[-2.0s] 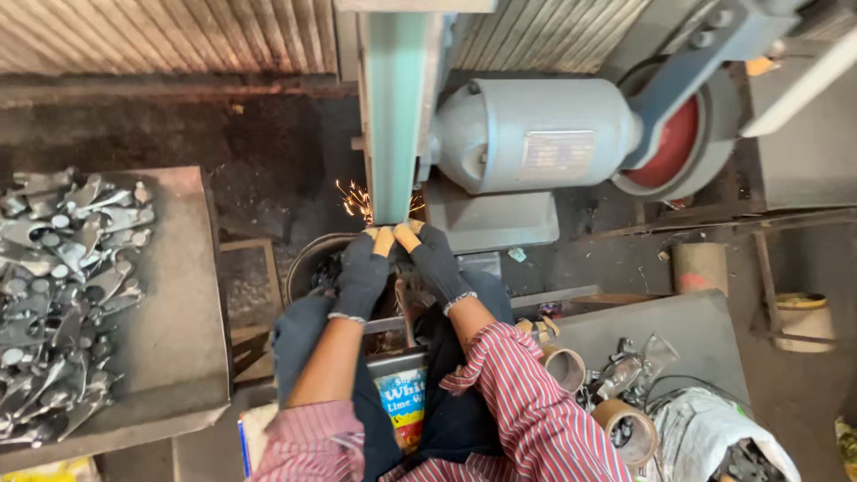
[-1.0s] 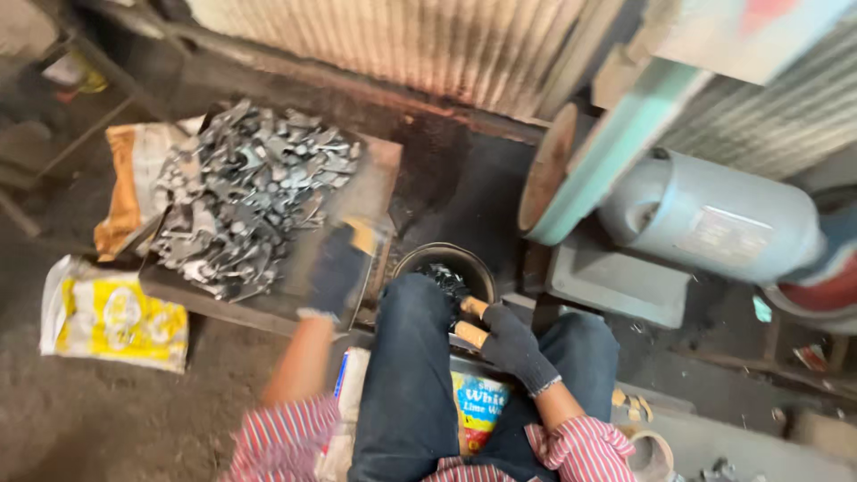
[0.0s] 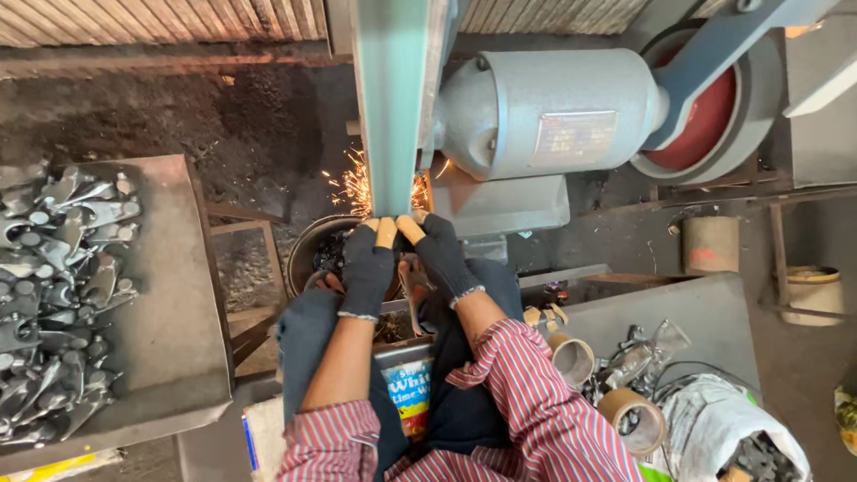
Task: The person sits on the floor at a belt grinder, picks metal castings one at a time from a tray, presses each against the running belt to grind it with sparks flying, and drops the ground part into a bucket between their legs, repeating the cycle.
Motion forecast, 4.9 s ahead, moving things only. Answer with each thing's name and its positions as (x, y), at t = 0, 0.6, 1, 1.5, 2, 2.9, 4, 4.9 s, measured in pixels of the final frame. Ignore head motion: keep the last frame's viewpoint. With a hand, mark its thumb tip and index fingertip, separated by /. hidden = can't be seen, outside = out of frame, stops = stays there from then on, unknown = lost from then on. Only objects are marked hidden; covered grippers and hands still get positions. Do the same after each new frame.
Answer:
forked metal casting: (394, 218) (402, 264) (394, 215) (403, 230) hidden hidden hidden hidden
forked metal casting: hidden hidden hidden hidden hidden (234, 322) (394, 215) (410, 260)
left hand: (389, 221)/(383, 218) (401, 270)/(398, 258) (391, 215)/(386, 216) (372, 246)/(357, 225) (106, 266)/(113, 260) (214, 350)/(208, 335) (389, 217)/(388, 219) (395, 271)/(397, 251)
right hand: (398, 216)/(393, 224) (414, 258)/(411, 263) (397, 214)/(390, 207) (414, 236)/(423, 220) (366, 318)/(371, 287) (333, 285)/(326, 291) (400, 217)/(393, 213) (424, 265)/(418, 266)

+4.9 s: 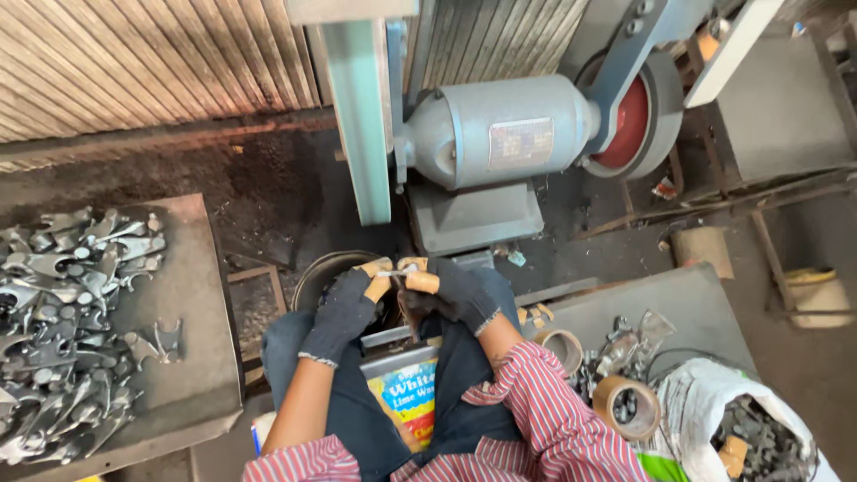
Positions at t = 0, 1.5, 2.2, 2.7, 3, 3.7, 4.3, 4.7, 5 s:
forked metal casting: (398, 272) (389, 256) hidden hidden hidden hidden hidden hidden hidden
forked metal casting: (167, 340) (167, 340) (383, 292) (386, 233) (394, 220) (394, 246) (402, 222) (382, 279) hidden
forked metal casting: (141, 348) (141, 348) (141, 348) (141, 348) (141, 348) (141, 348) (141, 348) (141, 348) (178, 312)
left hand: (384, 282)/(385, 266) (345, 256)/(337, 256) (380, 297)/(384, 294) (384, 234)/(381, 231) (413, 221)/(415, 214) (399, 251)/(406, 251) (405, 228)/(405, 232) (220, 285)/(209, 283) (203, 311)/(201, 301)
right hand: (410, 275)/(406, 278) (402, 262)/(409, 247) (390, 298)/(382, 292) (393, 233)/(389, 236) (416, 233)/(416, 220) (409, 249)/(408, 242) (410, 221)/(404, 227) (399, 279)/(401, 267) (365, 343)/(370, 322)

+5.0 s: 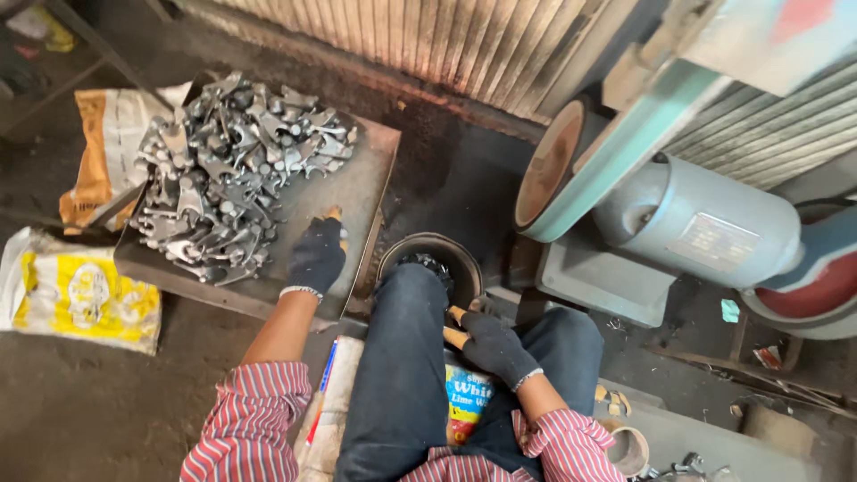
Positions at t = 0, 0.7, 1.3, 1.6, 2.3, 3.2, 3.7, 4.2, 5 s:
forked metal casting: (325, 218) (442, 274) (473, 309) (515, 319) (533, 254) (523, 249) (536, 255) (481, 301) hidden
left hand: (341, 229)/(343, 219) (449, 294)/(448, 276) (482, 334)/(480, 312) (507, 322)/(504, 323) (528, 256)/(520, 255) (516, 251)/(510, 245) (544, 267)/(538, 261) (291, 209)/(290, 203) (352, 203)/(351, 201)
right hand: (450, 334)/(460, 319) (433, 265)/(413, 253) (471, 325)/(464, 306) (529, 315)/(513, 313) (542, 254)/(531, 256) (531, 251)/(521, 248) (551, 261)/(540, 259) (474, 316)/(480, 299) (452, 351)/(460, 320)

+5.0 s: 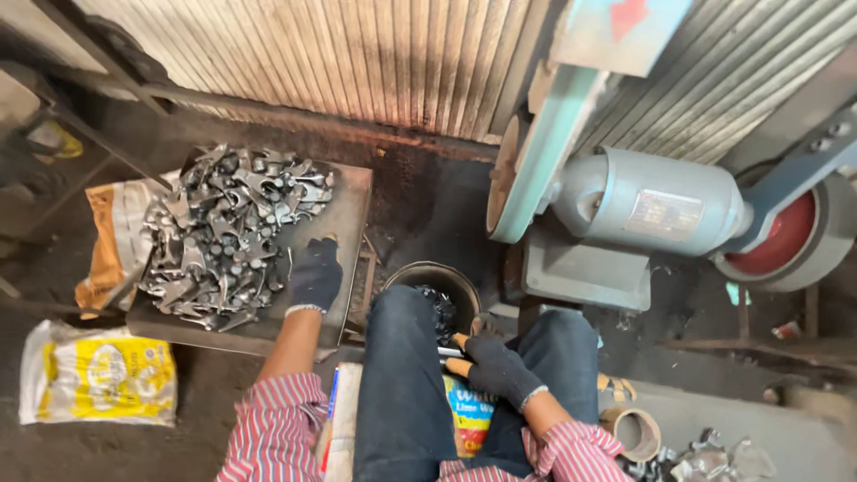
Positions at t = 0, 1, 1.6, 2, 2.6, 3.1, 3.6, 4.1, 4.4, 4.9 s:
forked metal casting: (293, 261) (497, 254) (514, 261) (500, 289) (503, 262) (483, 294) hidden hidden hidden hidden
forked metal casting: hidden hidden hidden hidden hidden hidden (443, 284) (505, 259) (500, 261) (511, 277)
left hand: (336, 239)/(335, 237) (490, 260)/(494, 263) (510, 265)/(506, 265) (496, 294)/(493, 290) (498, 268)/(491, 270) (391, 251)/(380, 248) (433, 286)/(424, 271) (496, 268)/(499, 274) (494, 263)/(491, 266) (504, 289)/(504, 276)
right hand: (448, 363)/(453, 333) (502, 256)/(493, 262) (523, 262)/(512, 262) (507, 295)/(499, 294) (512, 261)/(504, 259) (486, 303)/(491, 296) (457, 312)/(460, 299) (511, 268)/(503, 266) (506, 257)/(498, 255) (524, 279)/(520, 269)

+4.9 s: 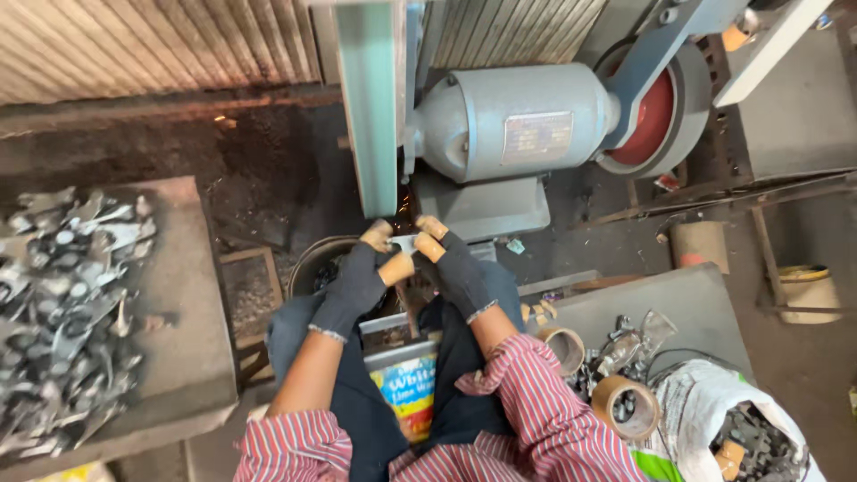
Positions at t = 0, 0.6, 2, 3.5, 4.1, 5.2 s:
forked metal casting: (404, 242) (384, 222) hidden hidden hidden hidden
forked metal casting: hidden hidden (409, 290) (395, 241) (399, 226) hidden
forked metal casting: hidden hidden (139, 317) (139, 317) (139, 317) (382, 284)
left hand: (401, 259)/(398, 242) (381, 222)/(383, 231) (421, 324)/(396, 280) (389, 252)/(391, 251) (399, 227)/(393, 232) (373, 293)/(374, 285)
right hand: (418, 240)/(412, 228) (387, 220)/(380, 226) (414, 280)/(400, 283) (409, 251)/(407, 238) (406, 220)/(398, 221) (395, 286)/(382, 283)

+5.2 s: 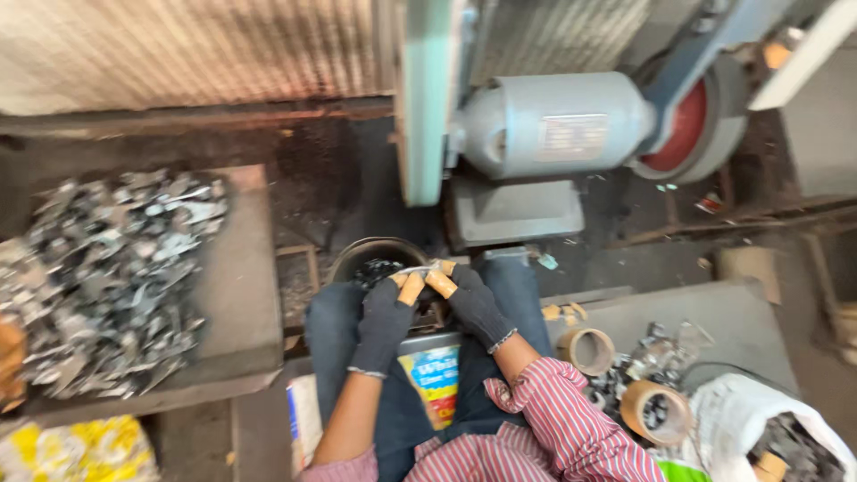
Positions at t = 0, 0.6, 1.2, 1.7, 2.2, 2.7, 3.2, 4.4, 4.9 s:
forked metal casting: (419, 270) (421, 220) (440, 233) (426, 216) (440, 218) (426, 273) hidden hidden hidden
forked metal casting: hidden hidden hidden hidden hidden hidden (368, 272) (441, 220) (431, 254)
left hand: (411, 279)/(412, 273) (420, 225)/(416, 226) (438, 248)/(428, 227) (423, 225)/(427, 233) (440, 227)/(435, 231) (234, 294)/(234, 286) (376, 286)/(360, 270) (441, 224)/(439, 224) (429, 264)/(423, 255)
right hand: (430, 276)/(418, 274) (427, 221)/(421, 219) (456, 231)/(453, 218) (434, 219)/(427, 222) (446, 216)/(436, 220) (432, 294)/(433, 280) (397, 310)/(408, 267) (448, 216)/(441, 217) (444, 249)/(438, 259)

